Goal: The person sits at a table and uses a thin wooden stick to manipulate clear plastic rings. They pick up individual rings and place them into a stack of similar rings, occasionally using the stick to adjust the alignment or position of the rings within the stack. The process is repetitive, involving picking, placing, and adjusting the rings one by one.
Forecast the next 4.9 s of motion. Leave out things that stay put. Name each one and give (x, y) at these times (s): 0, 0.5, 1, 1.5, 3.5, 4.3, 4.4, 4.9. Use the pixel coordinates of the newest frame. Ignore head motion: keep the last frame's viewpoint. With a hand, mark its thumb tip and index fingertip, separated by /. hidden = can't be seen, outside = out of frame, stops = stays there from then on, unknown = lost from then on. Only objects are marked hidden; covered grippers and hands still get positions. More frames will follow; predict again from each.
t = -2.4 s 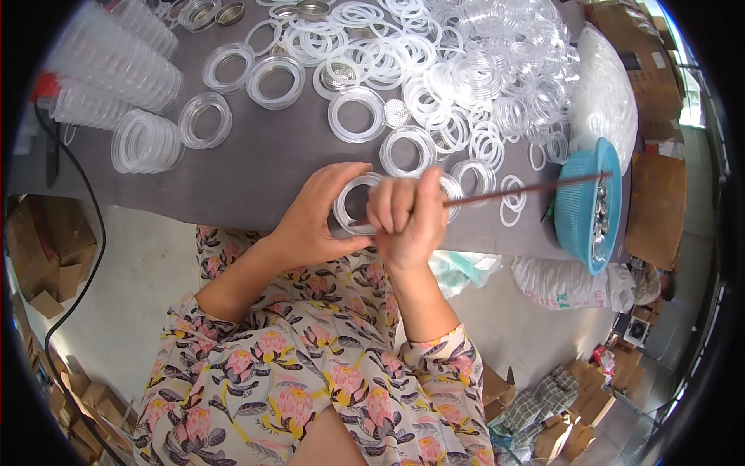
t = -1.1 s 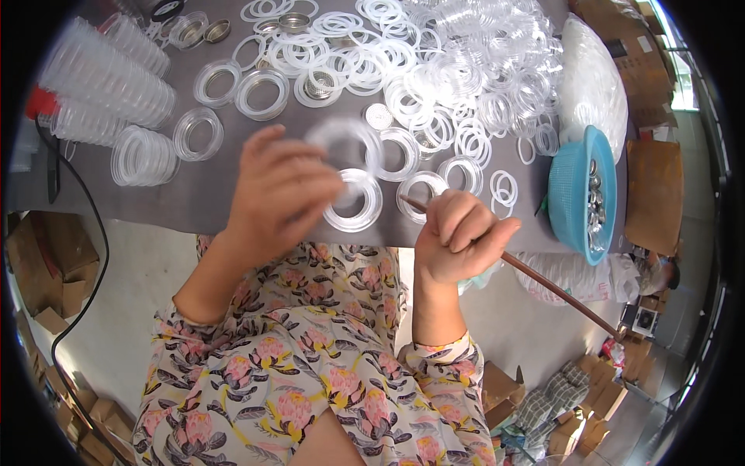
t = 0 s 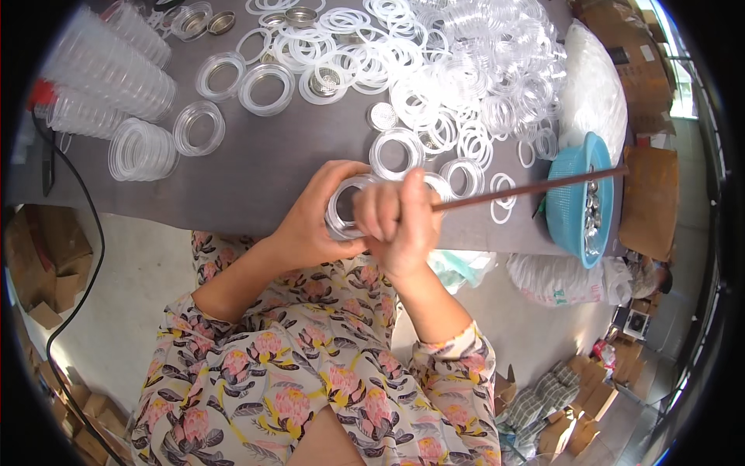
thin wooden stick: (489, 197) (505, 244) (534, 275) (497, 188) (516, 253) (504, 247) stops
tall stack of clear plastic rings: (354, 210) (359, 209) (359, 209) (353, 220) (348, 187) stops
clear plastic ring: (267, 89) (266, 89) (365, 211) (358, 217) (349, 186) stops
clear plastic ring: (199, 128) (199, 128) (199, 128) (199, 128) (304, 139) (301, 134) (297, 135) (294, 138)
left hand: (367, 240)/(364, 167) (275, 121)/(282, 93) (337, 251)/(357, 237) (370, 255)/(374, 177) (301, 128)/(311, 116) (281, 125)/(278, 118) (278, 131)/(275, 122) (296, 154)/(282, 110)
right hand: (424, 164)/(402, 235) (503, 202)/(436, 241) (554, 242)/(479, 271) (444, 144)/(404, 222) (527, 215)/(465, 261) (511, 212)/(451, 259) stops

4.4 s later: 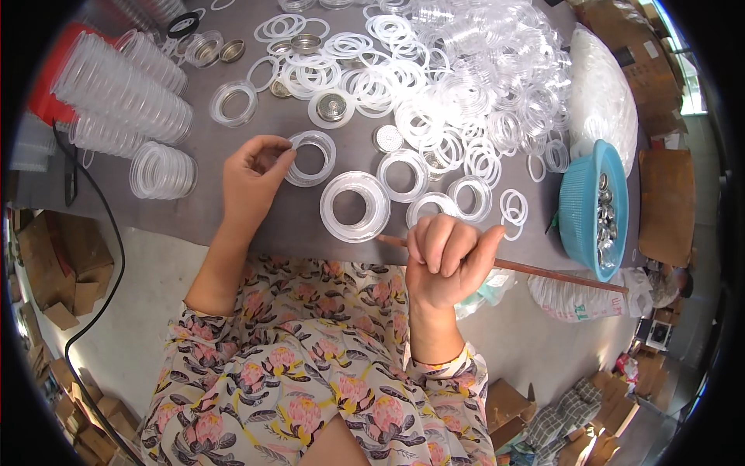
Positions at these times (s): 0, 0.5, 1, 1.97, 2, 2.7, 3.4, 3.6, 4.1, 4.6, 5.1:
thin wooden stick: (503, 264) (505, 267) (532, 280) (538, 221) (538, 227) (471, 105) (512, 214) (517, 232) (561, 261) (501, 137) (501, 136)
clear plastic ring: (307, 158) (303, 161) (364, 207) (363, 213) (363, 213) (359, 215) (354, 200) (354, 200) hidden hidden hidden
clear plastic ring: (234, 104) (234, 104) (234, 104) (234, 104) (234, 104) (234, 104) (234, 104) (237, 112) (362, 198) (355, 205) (358, 207)
left hand: (289, 155)/(286, 146) (307, 177)/(291, 135) (358, 247)/(374, 166) (380, 254)/(368, 172) (380, 254)/(368, 172) (376, 251)/(365, 174) (270, 135)/(248, 95) (249, 134)/(246, 113) (347, 248)/(370, 207) (375, 244)/(365, 158) (378, 246)/(362, 162)
right hand: (509, 227)/(451, 276) (511, 230)/(450, 279) (555, 248)/(489, 284) (478, 163)/(439, 239) (481, 170)/(441, 246) (392, 80)/(379, 178) (494, 165)/(434, 241) (534, 184)/(463, 255) (587, 214)/(506, 277) (439, 97)/(407, 199) (443, 102)/(410, 203)

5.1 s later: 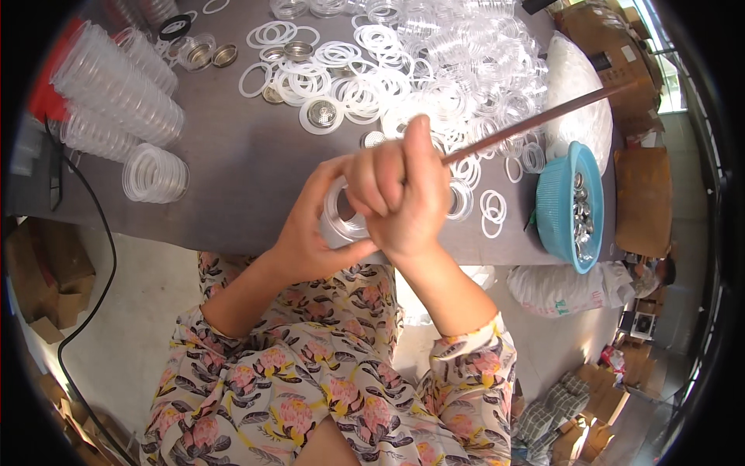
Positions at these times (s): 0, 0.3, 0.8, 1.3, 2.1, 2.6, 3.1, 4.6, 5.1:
thin wooden stick: (489, 141) (521, 180) hidden hidden (528, 195) (536, 140) (543, 145) (566, 218) (554, 172)
tall stack of clear plastic rings: (352, 212) (360, 200) (358, 200) (361, 197) (364, 197) (363, 201) (360, 202) (375, 191) (374, 198)
clear plastic ring: (419, 218) (419, 218) (426, 216) (364, 198) (372, 193) (368, 198) (365, 198) hidden hidden
clear plastic ring: (392, 176) (392, 176) (392, 176) hidden hidden hidden hidden (382, 187) (381, 194)
left hand: (372, 245)/(355, 165) (372, 239)/(357, 155) (373, 238)/(354, 153) (378, 240)/(368, 144) (375, 240)/(364, 150) (375, 241)/(362, 153) (379, 242)/(361, 152) (391, 238)/(377, 139) (389, 241)/(369, 141)
right hand: (438, 111)/(408, 202) (557, 139)/(507, 191) (423, 239)/(431, 229) (407, 230)/(405, 223) (521, 153)/(478, 234) (491, 84)/(443, 177) (467, 81)/(415, 181) (591, 183)/(545, 248) (509, 124)/(468, 208)

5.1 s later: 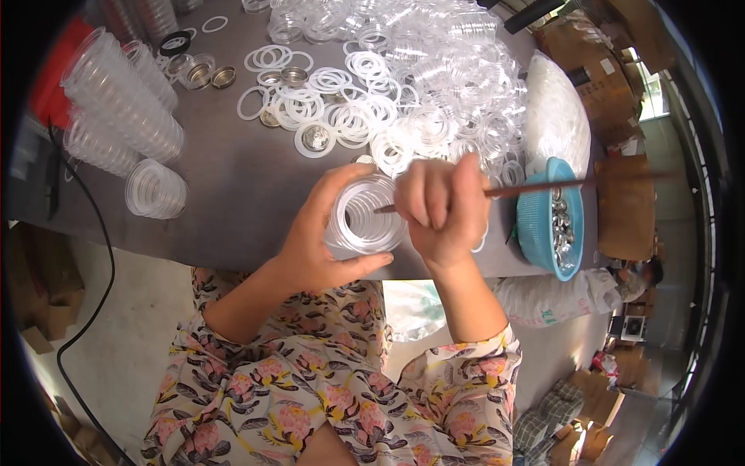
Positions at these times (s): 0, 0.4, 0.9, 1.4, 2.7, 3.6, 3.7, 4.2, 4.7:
thin wooden stick: (524, 188) (506, 166) (505, 157) (498, 147) (508, 121) (352, 215) (347, 219) (382, 173) (123, 12)
tall stack of clear plastic rings: (365, 217) (360, 218) (359, 214) (358, 215) (361, 209) (240, 218) (241, 221) (262, 212) (135, 130)
left hand: (380, 255)/(361, 165) (381, 257)/(361, 166) (379, 254)/(356, 165) (378, 259)/(359, 168) (376, 252)/(355, 163) (219, 261)/(176, 205) (226, 257)/(178, 206) (256, 261)/(218, 213) (183, 191)/(126, 152)
right hand: (483, 149)/(450, 223) (467, 126)/(433, 216) (459, 123)/(434, 219) (443, 120)/(433, 216) (454, 86)/(424, 187) (318, 211)/(312, 203) (315, 212)/(310, 207) (323, 194)/(317, 180) (130, 135)/(111, 111)

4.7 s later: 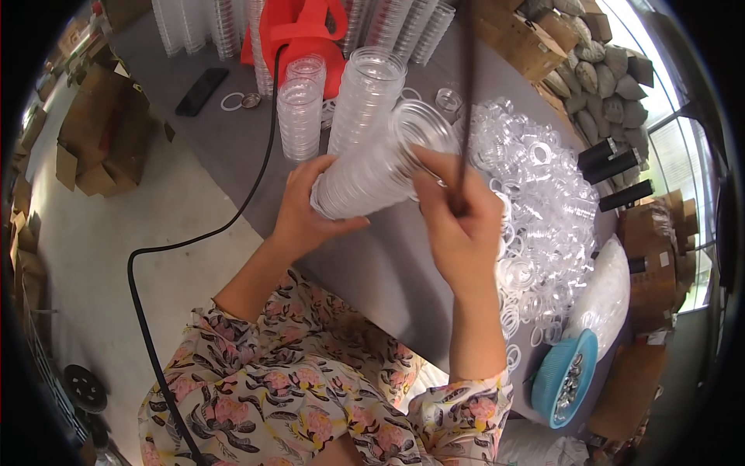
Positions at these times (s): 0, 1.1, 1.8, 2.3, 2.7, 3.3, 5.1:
thin wooden stick: (467, 105) (416, 276) (451, 272) (437, 248) (433, 217) (415, 193) (570, 384)
tall stack of clear plastic rings: (382, 163) (338, 217) (417, 226) (411, 217) (418, 174) (408, 145) (393, 112)
left hand: (360, 222)/(336, 158) (327, 254)/(310, 155) (430, 269)/(439, 186) (388, 255)/(387, 207) (386, 220)/(376, 175) (341, 191)/(280, 143) (368, 241)/(355, 205)
right hand: (415, 182)/(413, 154) (407, 258)/(405, 270) (411, 273)/(434, 239) (399, 252)/(412, 233) (399, 212)/(414, 202) (397, 182)/(408, 174) (447, 417)/(396, 332)

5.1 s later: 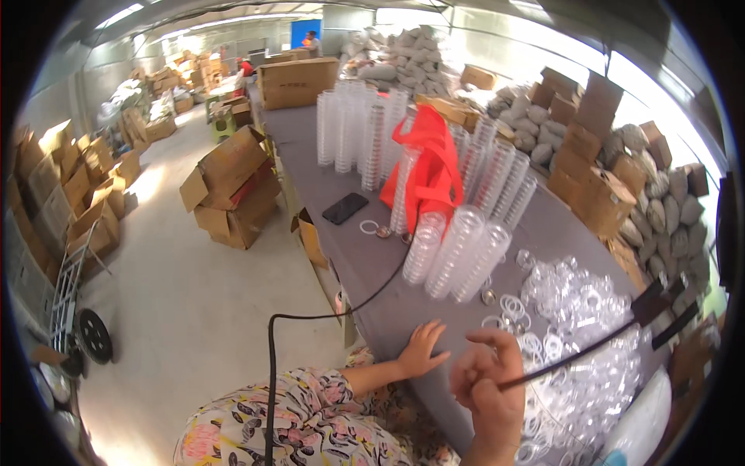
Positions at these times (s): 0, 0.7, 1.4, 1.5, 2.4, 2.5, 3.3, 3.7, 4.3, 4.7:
thin wooden stick: (553, 367) (508, 390) (412, 363) (414, 361) (415, 367) (412, 368) (415, 360) (445, 377) (375, 464) (365, 460)
left hand: (445, 357)/(444, 329) (447, 358)/(447, 336) (422, 346)/(433, 360) (425, 349)/(434, 363) (424, 354)/(434, 366) (424, 353)/(433, 365) (428, 355)/(438, 370) (460, 371)/(476, 364) (440, 360)/(455, 350) (436, 358)/(451, 350)
right hand: (488, 363)/(471, 336) (483, 419)/(478, 411) outside unknown

